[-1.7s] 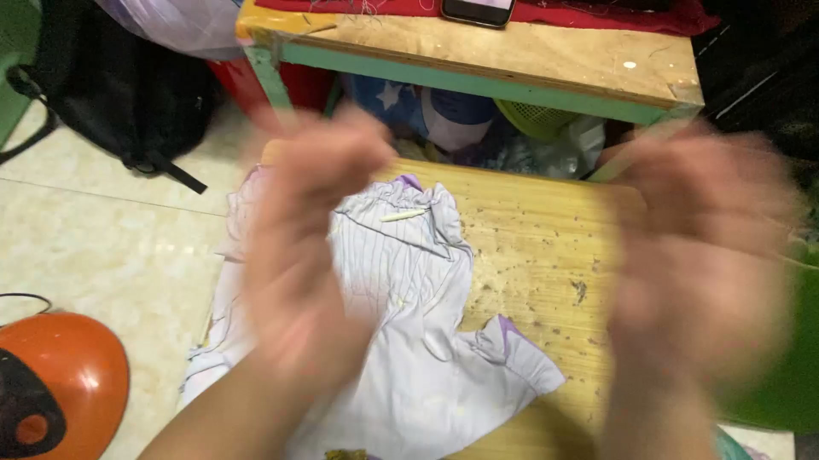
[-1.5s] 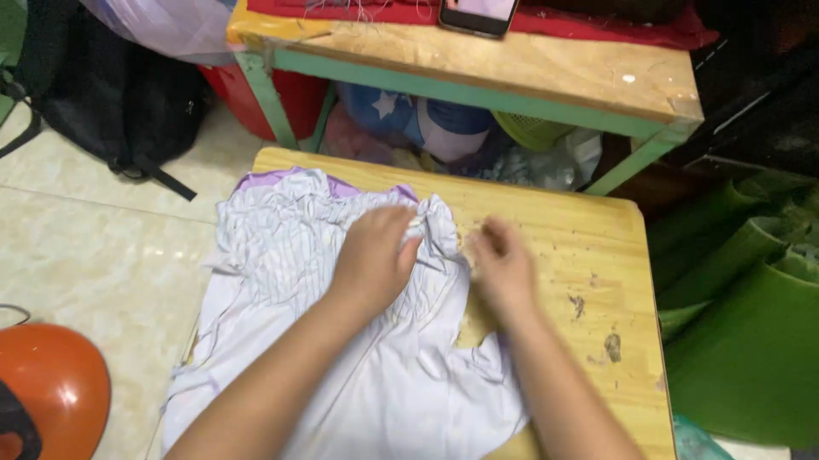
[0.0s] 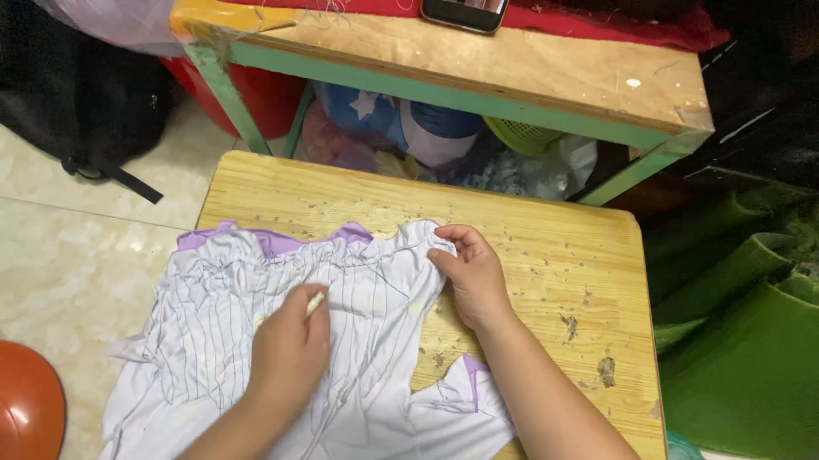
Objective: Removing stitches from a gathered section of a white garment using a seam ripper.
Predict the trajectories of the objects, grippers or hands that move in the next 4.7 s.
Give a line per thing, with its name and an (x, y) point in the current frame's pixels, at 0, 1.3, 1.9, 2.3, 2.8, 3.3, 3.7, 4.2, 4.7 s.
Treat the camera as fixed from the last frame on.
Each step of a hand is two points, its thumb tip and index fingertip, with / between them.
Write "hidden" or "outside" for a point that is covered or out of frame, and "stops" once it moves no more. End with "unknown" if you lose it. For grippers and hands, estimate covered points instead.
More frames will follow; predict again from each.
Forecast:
white and lilac gathered garment: (305, 358) (304, 344) (302, 339) (296, 337) (299, 348) (311, 330) stops
cream-handled seam ripper: (314, 303) (337, 246) (363, 259) (356, 243) (386, 232) (392, 270) stops
left hand: (319, 313)/(321, 294) (355, 237)/(365, 229) (374, 258)/(378, 254) (371, 241)/(373, 237) (392, 228)/(392, 228) (393, 270)/(407, 256) (382, 279)/(397, 265) stops
right hand: (434, 256)/(437, 235) (431, 255)/(432, 263) (426, 266)/(419, 272) (414, 278)/(403, 272) (440, 254)/(442, 250) (435, 284)/(423, 280) (439, 278)/(425, 275) (433, 269)/(417, 273) (427, 285)/(422, 284)

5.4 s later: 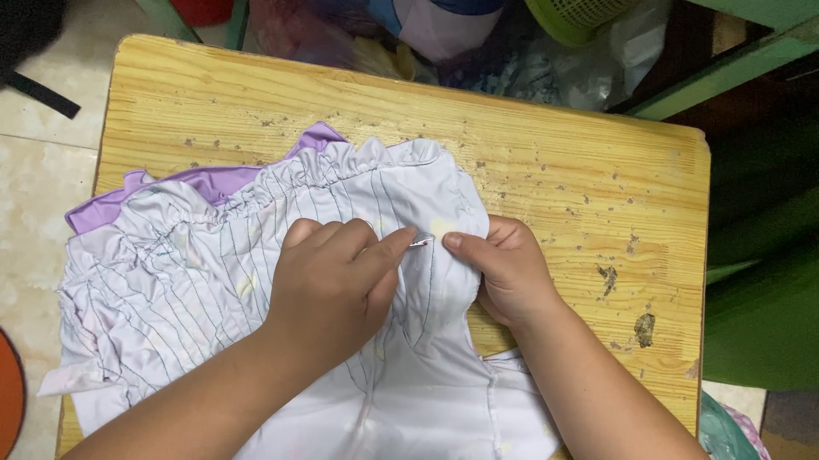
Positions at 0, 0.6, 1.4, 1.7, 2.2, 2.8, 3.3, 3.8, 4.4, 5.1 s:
cream-handled seam ripper: (412, 244) (407, 251) (263, 167) (206, 134) (380, 249) (379, 244) (395, 246) (379, 243) stops
left hand: (400, 245)/(411, 238) (397, 247)/(425, 232) (372, 226)/(393, 215) (217, 155)/(225, 115) (380, 245)/(423, 237) (390, 239)/(415, 236) (381, 241)/(421, 232) (384, 241)/(420, 234) (385, 243)/(419, 234) (306, 187)/(325, 153)

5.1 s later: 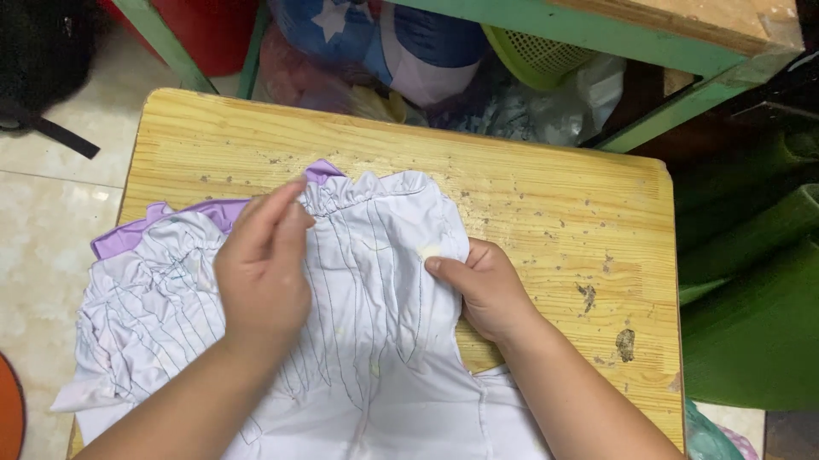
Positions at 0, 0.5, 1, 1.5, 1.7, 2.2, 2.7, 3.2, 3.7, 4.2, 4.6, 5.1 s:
cream-handled seam ripper: (373, 267) (373, 269) (375, 267) (375, 269) (375, 270) (375, 273) (371, 269) (389, 269) (381, 270) (373, 272) (371, 268) (393, 269)
left hand: (307, 218)/(324, 188) (376, 267)/(410, 259) (380, 266)/(407, 261) (340, 244)/(363, 226) (306, 220)/(318, 190) (378, 283)/(405, 263) (378, 282)/(400, 259) (378, 284)/(404, 264) (346, 244)/(370, 223) (376, 284)/(403, 264) (376, 282)/(401, 262) (373, 274)/(405, 263)

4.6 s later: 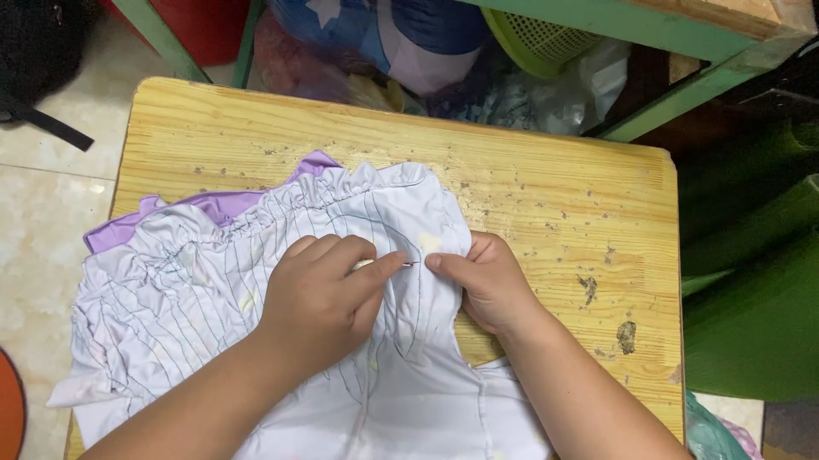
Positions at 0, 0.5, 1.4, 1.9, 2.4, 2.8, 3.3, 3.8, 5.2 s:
cream-handled seam ripper: (371, 263) (394, 264) hidden hidden (376, 265) (375, 264) (374, 264) (373, 262) hidden
left hand: (376, 277)/(401, 257) (373, 269)/(405, 258) (396, 303)/(429, 293) (346, 236)/(366, 216) (380, 266)/(414, 259) (379, 266)/(413, 259) (380, 265)/(411, 258) (380, 261)/(408, 257) (291, 199)/(302, 168)
right hand: (435, 264)/(426, 251) (430, 264)/(422, 254) (426, 267)/(420, 257) (430, 265)/(423, 252) (436, 257)/(427, 249) (435, 256)/(426, 250) (436, 253)/(429, 252) (437, 252)/(430, 253) (422, 292)/(414, 276)

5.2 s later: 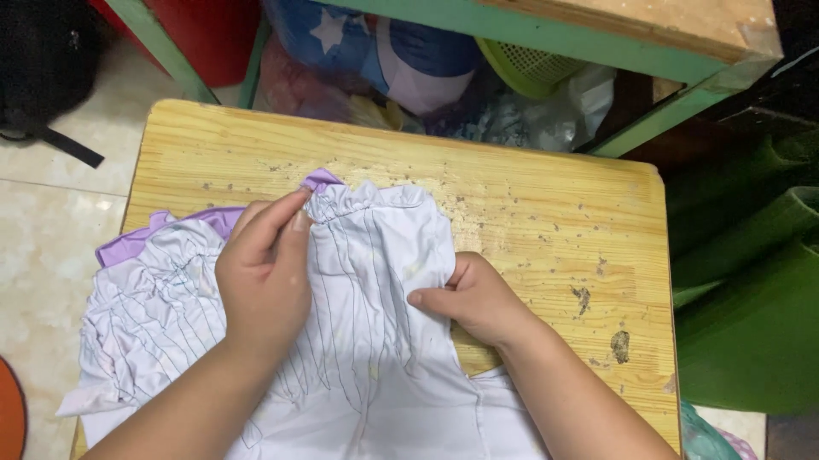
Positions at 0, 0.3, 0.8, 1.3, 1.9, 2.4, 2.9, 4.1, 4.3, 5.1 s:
cream-handled seam ripper: hidden (258, 186) (377, 283) (371, 273) (386, 273) (306, 210) (369, 276) (374, 273) (355, 260) (279, 207)
left hand: (296, 214)/(307, 185) (263, 200)/(271, 172) (382, 294)/(405, 279) (375, 286)/(395, 267) (373, 287)/(397, 268) (300, 231)/(313, 204) (366, 274)/(401, 268) (371, 272)/(403, 268) (374, 274)/(411, 268) (373, 287)/(393, 274)
right hand: (420, 302)/(413, 287) (428, 279)/(420, 262) (431, 276)/(421, 266) (432, 277)/(422, 264) (430, 278)/(421, 265) (423, 276)/(418, 269) (421, 279)/(417, 274) (426, 272)/(423, 265) (425, 273)/(421, 266) (424, 272)/(415, 264)

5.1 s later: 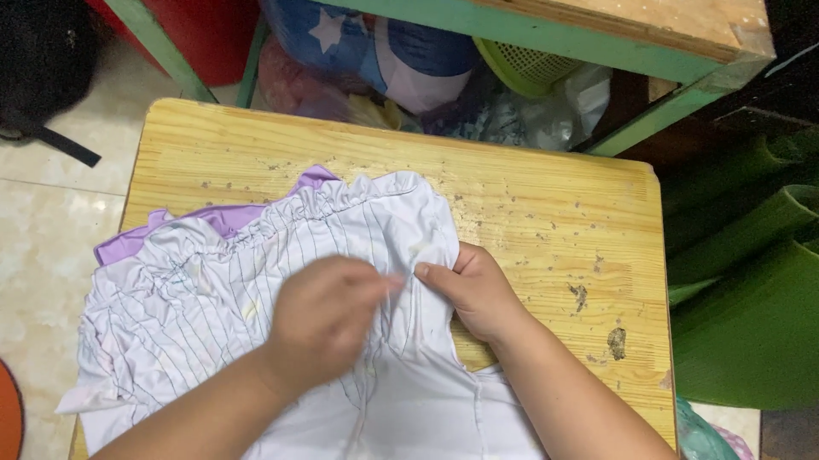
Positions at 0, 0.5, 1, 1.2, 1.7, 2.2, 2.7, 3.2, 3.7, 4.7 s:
cream-handled seam ripper: (281, 211) (231, 176) (371, 273) (369, 271) (369, 271) (390, 277) (275, 193) (375, 279) (370, 273) (282, 202)
left hand: (374, 291)/(395, 279) (239, 191)/(238, 160) (378, 283)/(402, 270) (374, 281)/(399, 266) (372, 282)/(399, 265) (376, 287)/(403, 274) (278, 203)/(283, 174) (375, 277)/(408, 275) (373, 273)/(402, 268) (291, 221)/(298, 189)
right hand: (425, 275)/(416, 267) (415, 295)/(413, 292) (433, 272)/(425, 265) (433, 272)/(426, 266) (431, 273)/(424, 264) (430, 273)/(423, 267) (416, 293)/(413, 287) (428, 272)/(422, 266) stops

